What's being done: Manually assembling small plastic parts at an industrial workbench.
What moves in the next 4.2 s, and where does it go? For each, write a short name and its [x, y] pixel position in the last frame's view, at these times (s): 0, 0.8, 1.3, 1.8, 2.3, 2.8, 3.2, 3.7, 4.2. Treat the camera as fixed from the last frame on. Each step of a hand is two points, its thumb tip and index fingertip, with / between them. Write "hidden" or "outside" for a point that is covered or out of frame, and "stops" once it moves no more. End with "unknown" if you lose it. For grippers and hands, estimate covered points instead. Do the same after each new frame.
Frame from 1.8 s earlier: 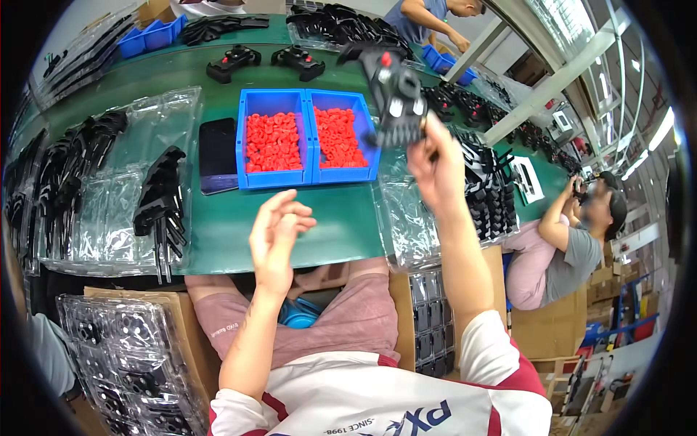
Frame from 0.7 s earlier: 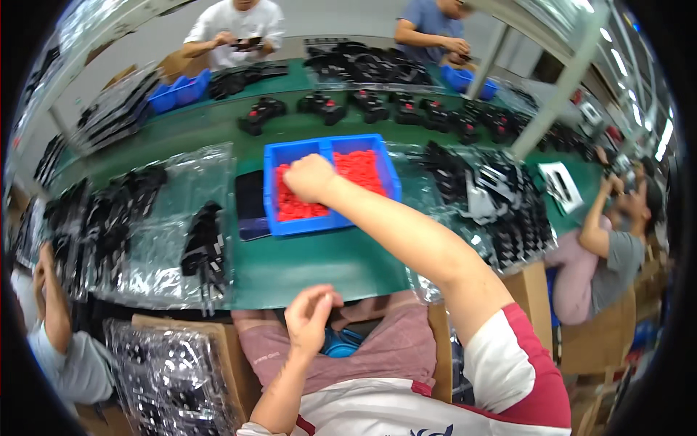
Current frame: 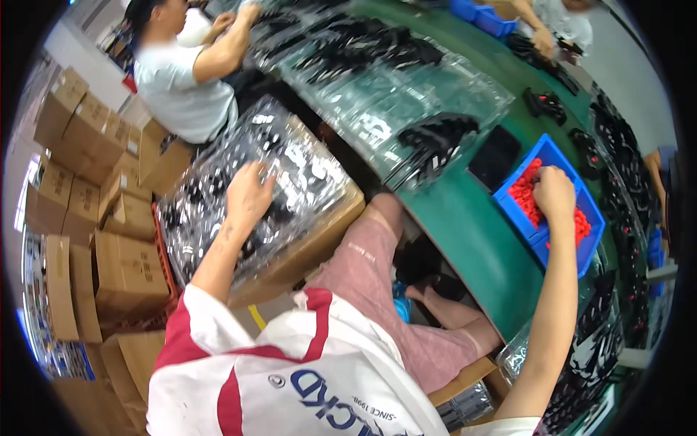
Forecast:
black phone holder base: hidden [345, 215] [461, 276] [497, 291] [485, 237] [479, 239] [470, 272] [415, 256] [416, 255]
small red plastic button: hidden [552, 166] [499, 271] [500, 246] [499, 224] [491, 224] [482, 252] [425, 239] [428, 240]
left hand: [272, 180]/[263, 172] [319, 192]/[344, 194] [450, 271]/[473, 255] [491, 293]/[517, 265] [480, 224]/[504, 211] [477, 233]/[499, 214] [474, 260]/[489, 240] [410, 245]/[433, 231] [415, 235]/[442, 235]
right hand: [543, 186]/[543, 186] [555, 167]/[556, 171] [496, 281]/[497, 275] [518, 284]/[526, 281] [569, 228]/[575, 215] [568, 220]/[570, 211] [480, 280]/[496, 253] [445, 170]/[459, 154] [468, 235]/[471, 215]

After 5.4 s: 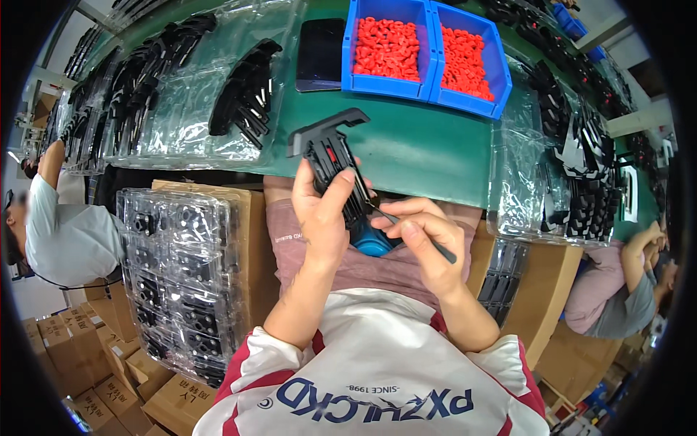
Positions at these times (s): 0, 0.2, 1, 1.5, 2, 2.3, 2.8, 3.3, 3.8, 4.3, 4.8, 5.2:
black phone holder base: [343, 180] [345, 174] [358, 179] [374, 181] [372, 174] [378, 180] [386, 183] [391, 177] [413, 181] [382, 179] [397, 176] [397, 171]
small red plastic button: [331, 155] [331, 150] [348, 152] [373, 153] [371, 145] [380, 151] [388, 156] [393, 155] [416, 159] [382, 144] [385, 144] [388, 144]
black T-shaped clamp arm: [326, 130] [324, 125] [347, 127] [375, 127] [372, 118] [382, 125] [390, 128] [398, 126] [423, 129] [382, 115] [387, 124] [380, 119]
black tweezers: [419, 234] [411, 254] [424, 233] [424, 247] [417, 269] [428, 255] [428, 250] [431, 263] [446, 253] [530, 263] hidden hidden
black T-shaped clamp arm: hidden hidden hidden hidden hidden hidden hidden hidden hidden [578, 210] [549, 206] [574, 201]
left hand: [353, 175]/[343, 151] [349, 170]/[338, 148] [362, 174]/[356, 150] [381, 179]/[383, 155] [379, 173]/[381, 147] [384, 176]/[386, 150] [393, 179]/[396, 152] [398, 181]/[398, 153] [415, 181]/[424, 159] [391, 165]/[387, 139] [403, 179]/[392, 137] [394, 191]/[388, 133]
right hand: [403, 229]/[390, 232] [386, 245]/[383, 242] [412, 231]/[397, 234] [413, 241]/[394, 249] [405, 263]/[388, 266] [414, 250]/[395, 246] [411, 249]/[398, 246] [407, 260]/[394, 253] [422, 256]/[412, 248] [506, 231]/[501, 210] [548, 224]/[549, 216] [569, 211]/[568, 204]

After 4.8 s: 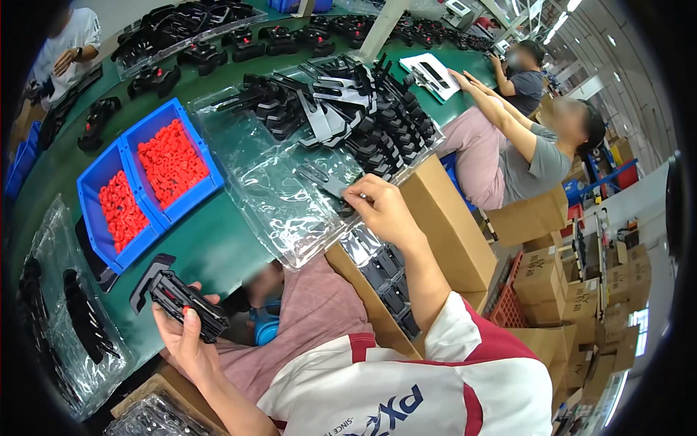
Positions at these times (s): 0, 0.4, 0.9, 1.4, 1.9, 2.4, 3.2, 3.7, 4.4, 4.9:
black phone holder base: [191, 307] [184, 307] [179, 312] [189, 310] [208, 300] [217, 298] [204, 278] [200, 282] [201, 281] [202, 273]
small red plastic button: [164, 295] [163, 295] [157, 304] [169, 298] [192, 286] [199, 282] hidden hidden hidden hidden
small red plastic gear: [187, 311] [182, 308] [175, 313] [188, 311] [208, 301] [216, 299] [201, 277] [198, 283] [199, 282] [200, 275]
black T-shaped clamp arm: [153, 281] [143, 285] [136, 296] [149, 285] [170, 267] [181, 263] [172, 243] [166, 250] [165, 251] [169, 243]
black T-shaped clamp arm: [332, 194] [338, 175] [217, 327] [224, 340] [242, 330] [250, 325] [235, 304] [233, 305] [237, 301] [238, 295]
left hand: [191, 310]/[167, 281] [192, 325]/[160, 284] [193, 330]/[158, 293] [198, 325]/[170, 287] [215, 315]/[189, 274] [204, 294]/[194, 272] [188, 268]/[183, 248] [188, 271]/[179, 250] [189, 272]/[185, 253] [191, 265]/[189, 247]
right hand: [351, 202]/[346, 195] [348, 182]/[343, 176] [226, 362]/[209, 358] [245, 341]/[232, 332] [259, 335]/[255, 330] [270, 335]/[261, 322] [374, 217]/[379, 213] [355, 239]/[362, 229] [376, 230]/[378, 225] [399, 254]/[407, 248]

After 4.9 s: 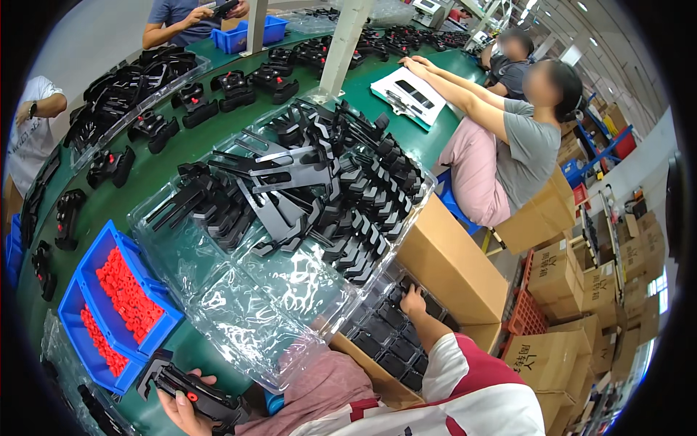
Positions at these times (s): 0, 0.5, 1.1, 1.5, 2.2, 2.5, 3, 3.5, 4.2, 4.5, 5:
black phone holder base: [193, 393] [194, 393] [198, 390] [201, 374] [215, 400] outside [238, 432] [238, 431] [243, 422] [218, 401] [251, 411]
black T-shaped clamp arm: [155, 371] [155, 372] [158, 369] [161, 362] [199, 403] [211, 415] [208, 421] [209, 428] [205, 434] [160, 430] [206, 426]
black T-shaped clamp arm: [230, 415] [230, 415] [232, 414] [235, 408] outside outside outside outside outside outside outside
black cover plate: hidden [402, 290] [400, 294] [421, 280] outside outside outside outside outside [191, 435] [232, 435]
left hand: [181, 388]/[174, 370] [179, 391]/[168, 369] [181, 391]/[171, 370] [183, 382]/[171, 360] [218, 426]/[194, 409] outside/[215, 420] outside/[210, 423] outside/[209, 427] outside/[194, 427] outside/[172, 422] outside/[228, 435]
right hand: [402, 296]/[410, 287] [409, 292]/[413, 282] [407, 302]/[412, 290] [423, 278]/[418, 263] [249, 433]/[218, 406] outside/[224, 435] outside/[234, 431] outside/[240, 429] outside outside/[218, 427] outside/[249, 431]

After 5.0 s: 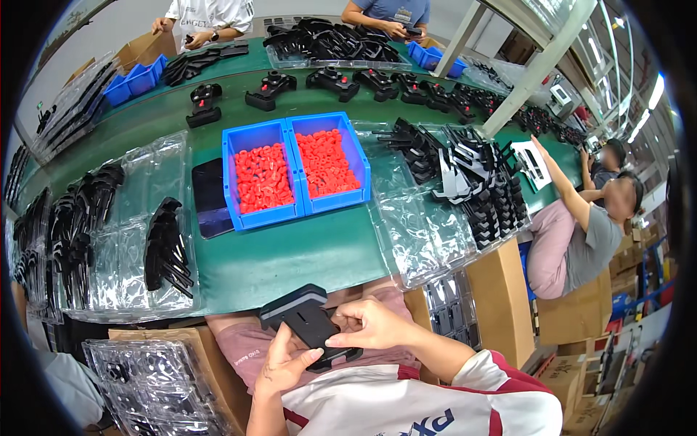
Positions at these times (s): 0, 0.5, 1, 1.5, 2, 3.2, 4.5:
black phone holder base: [310, 327] [284, 276] [352, 93] stops
black T-shaped clamp arm: [292, 304] [239, 259] hidden hidden hidden hidden hidden
black T-shaped clamp arm: [335, 355] [326, 295] hidden hidden hidden hidden hidden
black cover plate: [311, 324] [279, 273] hidden hidden hidden hidden hidden
left hand: [318, 355]/[308, 321] [306, 301]/[277, 263] [264, 254]/[263, 233] [258, 256]/[256, 236] [257, 254]/[255, 235] [253, 255]/[251, 238] [259, 353]/[257, 339]
right hand: [336, 345]/[330, 327] [334, 300]/[324, 270] [290, 119]/[295, 105] [251, 174]/[253, 170] [292, 106]/[296, 105] [313, 116]/[321, 118] [315, 132]/[318, 127]

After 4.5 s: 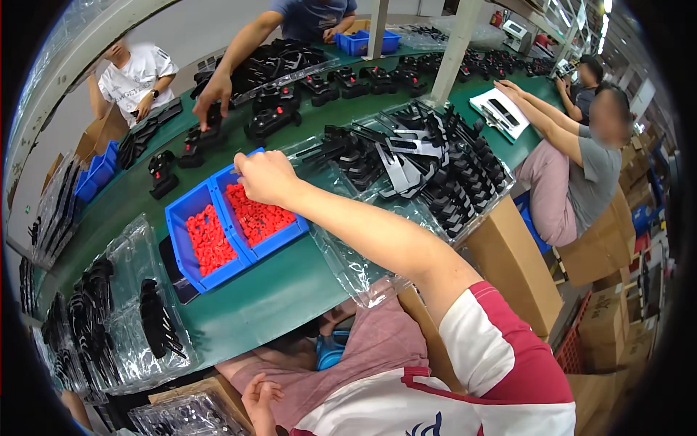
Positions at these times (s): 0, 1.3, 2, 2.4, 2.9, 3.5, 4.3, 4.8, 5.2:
black tweezers: hidden hidden hidden hidden [258, 300] [260, 180] hidden hidden hidden
black phone holder base: hidden hidden [157, 426] [217, 398] [253, 338] [265, 354] [264, 358] [252, 366] [224, 393]
small red plastic button: hidden hidden hidden hidden [237, 321] [250, 341] [251, 343] [237, 352] [207, 384]
small red plastic gear: hidden hidden hidden hidden hidden hidden [228, 286] [223, 354] [224, 393]
left hand: [271, 386]/[267, 373] outside [146, 424]/[148, 426] [194, 407]/[201, 390] [245, 348]/[233, 314] [253, 364]/[242, 325] [253, 361]/[249, 324] [245, 370]/[229, 331] [218, 396]/[200, 367]
right hand: [248, 175]/[250, 169] [259, 160]/[265, 153] [257, 172]/[262, 168] [245, 161]/[240, 154] [244, 324]/[239, 312] [249, 194]/[248, 189] [232, 287]/[224, 282] [249, 371]/[238, 367] [154, 325]/[148, 319]

